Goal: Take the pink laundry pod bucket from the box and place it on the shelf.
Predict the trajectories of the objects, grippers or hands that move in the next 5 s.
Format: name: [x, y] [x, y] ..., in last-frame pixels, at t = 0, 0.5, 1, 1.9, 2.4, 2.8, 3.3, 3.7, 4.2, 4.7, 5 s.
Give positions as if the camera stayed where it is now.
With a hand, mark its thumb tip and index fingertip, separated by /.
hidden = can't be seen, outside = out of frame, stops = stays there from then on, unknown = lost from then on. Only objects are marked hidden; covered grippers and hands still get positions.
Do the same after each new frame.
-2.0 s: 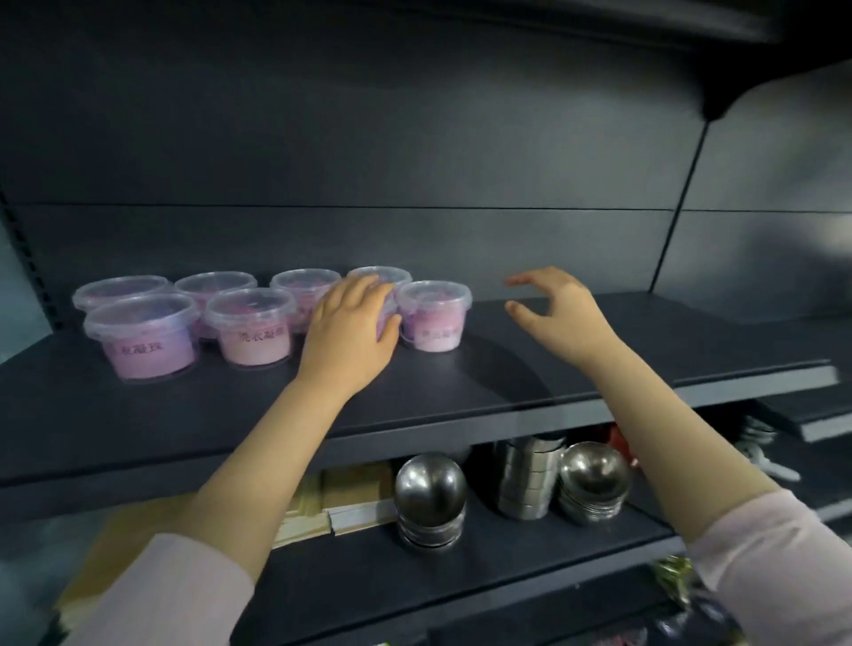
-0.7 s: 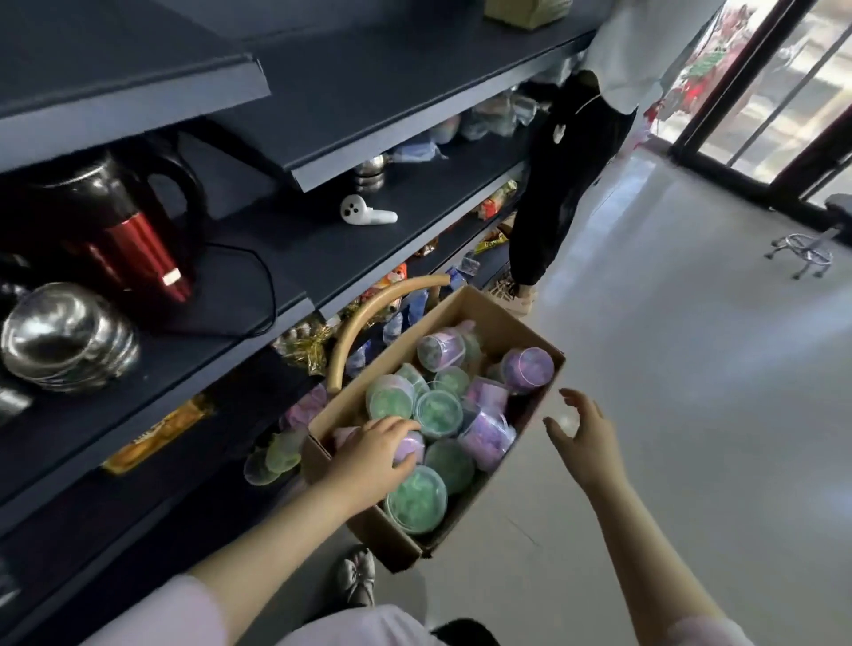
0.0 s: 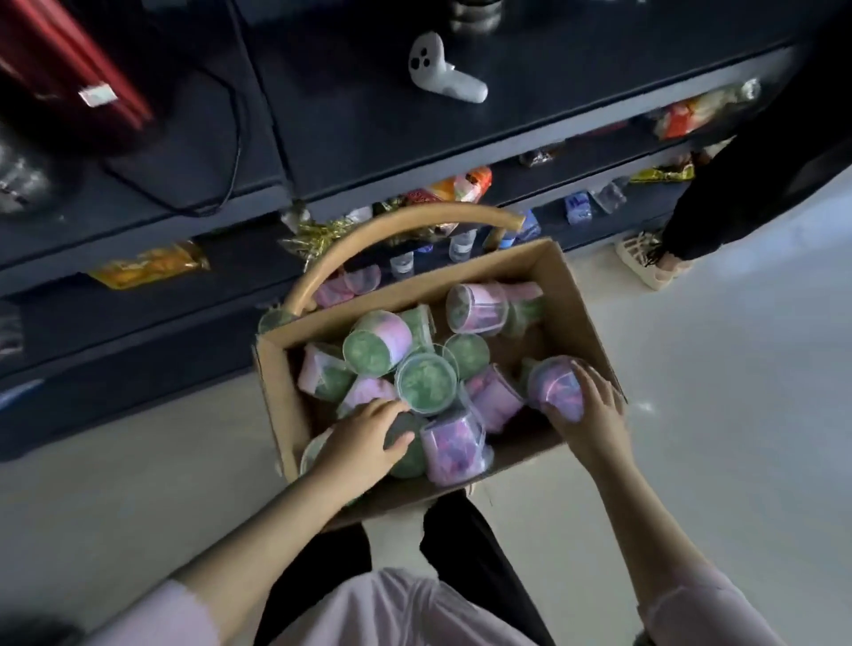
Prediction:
left hand: [411, 432]/[407, 406] [465, 439]/[446, 413] [438, 437]/[419, 428] unknown

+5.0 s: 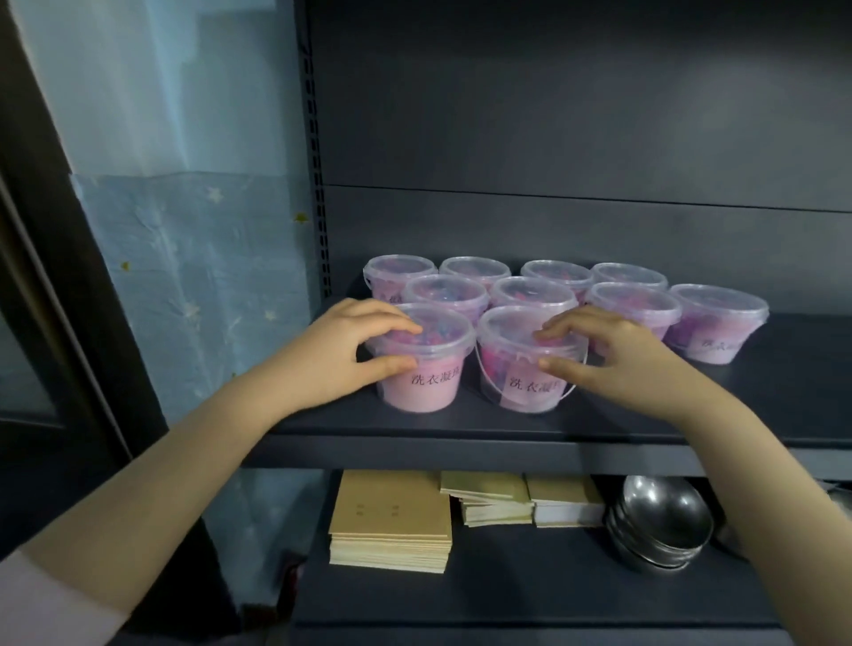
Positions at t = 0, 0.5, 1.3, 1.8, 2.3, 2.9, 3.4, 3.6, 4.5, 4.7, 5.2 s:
pink laundry pod bucket: [422, 357] [415, 357] [405, 360] [361, 350] stops
pink laundry pod bucket: [527, 357] [525, 359] [505, 356] [458, 344] stops
left hand: [414, 364]/[425, 329] [390, 358]/[407, 326] [402, 349]/[412, 329] [777, 413]/[783, 362] outside outside outside outside outside outside outside
right hand: [539, 366]/[534, 340] [531, 365]/[527, 345] [530, 346]/[526, 306] outside outside outside outside outside outside outside outside

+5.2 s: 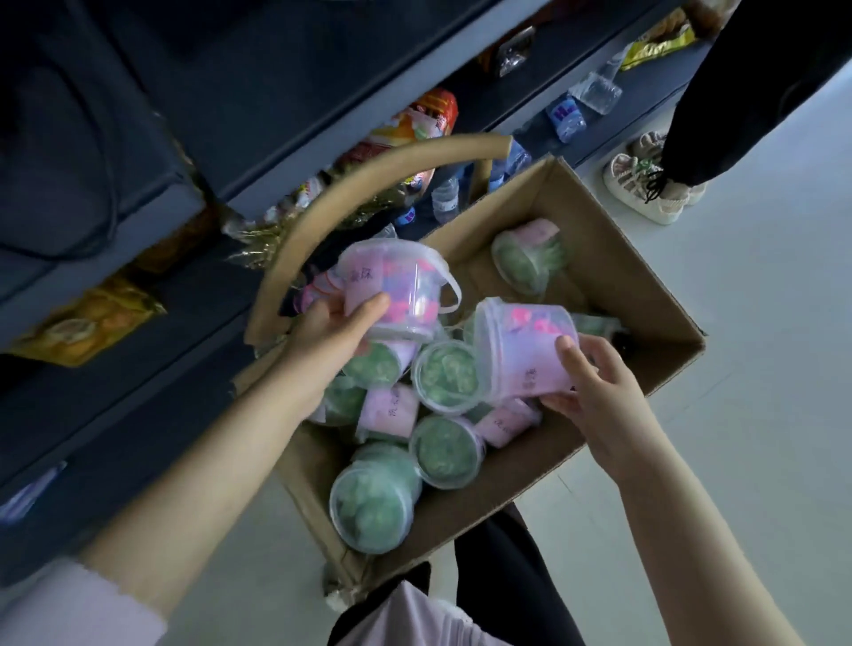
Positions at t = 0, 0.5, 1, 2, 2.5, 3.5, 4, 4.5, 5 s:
pink laundry pod bucket: [393, 288] outside hidden hidden hidden hidden hidden hidden hidden
pink laundry pod bucket: [524, 350] outside hidden hidden hidden hidden hidden outside outside

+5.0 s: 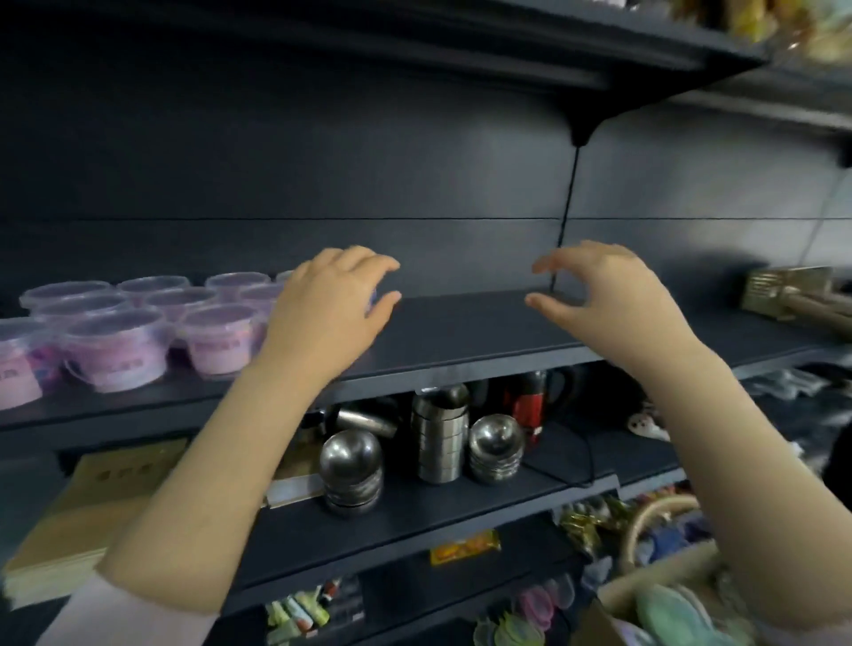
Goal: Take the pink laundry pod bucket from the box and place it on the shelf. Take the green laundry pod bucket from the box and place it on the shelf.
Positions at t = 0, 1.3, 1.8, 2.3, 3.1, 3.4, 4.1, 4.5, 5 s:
green laundry pod bucket: hidden outside outside outside outside [685, 601] [506, 362] [473, 337] [458, 311]
green laundry pod bucket: hidden outside outside outside [803, 595] [759, 529] [574, 332] [534, 323] [515, 305]
left hand: [392, 294]/[392, 265] outside outside outside outside [655, 615]/[670, 632] [479, 325]/[458, 358] [457, 284]/[451, 294] [474, 311]/[457, 301]
right hand: [529, 295]/[536, 270] outside outside outside [845, 608]/[839, 614] [816, 538]/[795, 518] [604, 317]/[598, 315] [551, 292]/[546, 295] [520, 298]/[511, 293]

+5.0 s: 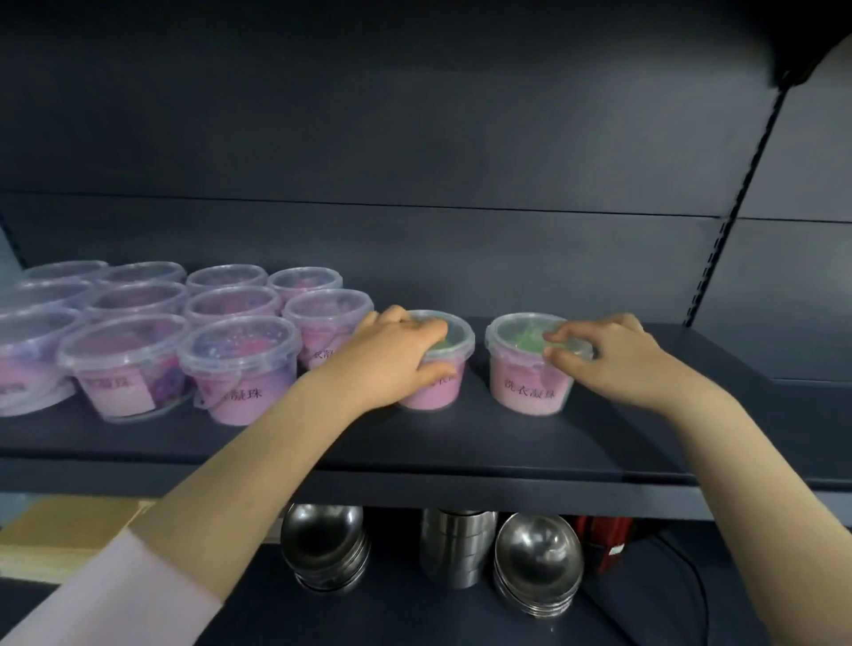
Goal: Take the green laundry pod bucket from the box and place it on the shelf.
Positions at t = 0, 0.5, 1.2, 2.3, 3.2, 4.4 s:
green laundry pod bucket: [431, 360] [430, 309] [417, 303] [411, 295] stops
green laundry pod bucket: [534, 362] [501, 318] [487, 311] [482, 297] stops
left hand: [455, 364]/[439, 341] [439, 312]/[433, 286] [401, 315]/[414, 291] [377, 433]/[375, 379] outside outside
right hand: [547, 351]/[540, 336] [520, 302]/[512, 299] [504, 298]/[497, 284] [568, 450]/[581, 409] unknown

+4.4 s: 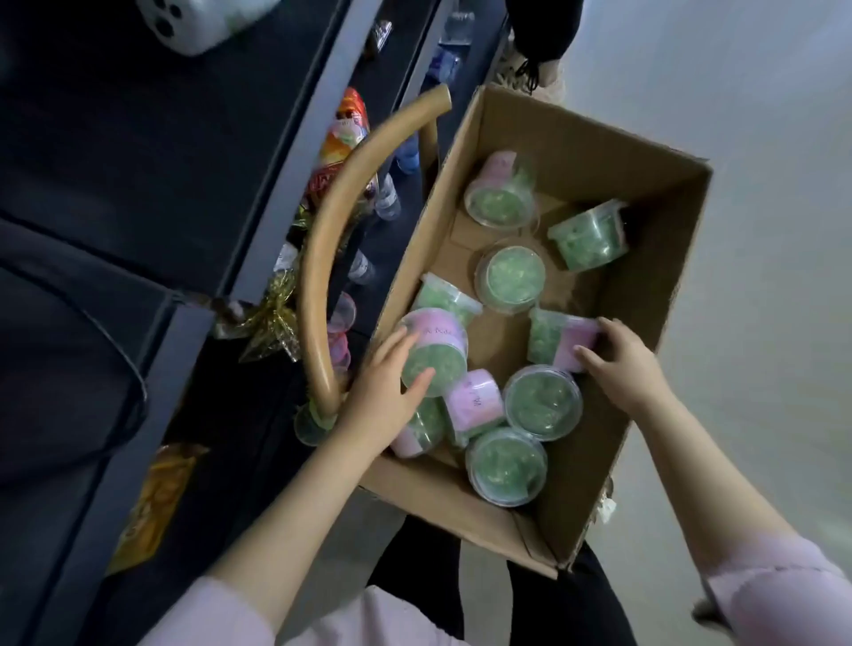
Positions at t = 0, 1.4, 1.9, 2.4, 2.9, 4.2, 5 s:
green laundry pod bucket: [433, 350] [476, 341] [466, 372] hidden hidden hidden hidden
green laundry pod bucket: [562, 340] [535, 336] [547, 321] [631, 314] hidden hidden hidden
left hand: [430, 366]/[415, 328] [456, 342]/[449, 340] [447, 363]/[445, 350] unknown
right hand: [574, 350]/[597, 321] [549, 334]/[551, 307] [564, 313]/[571, 300] outside/[823, 165] unknown

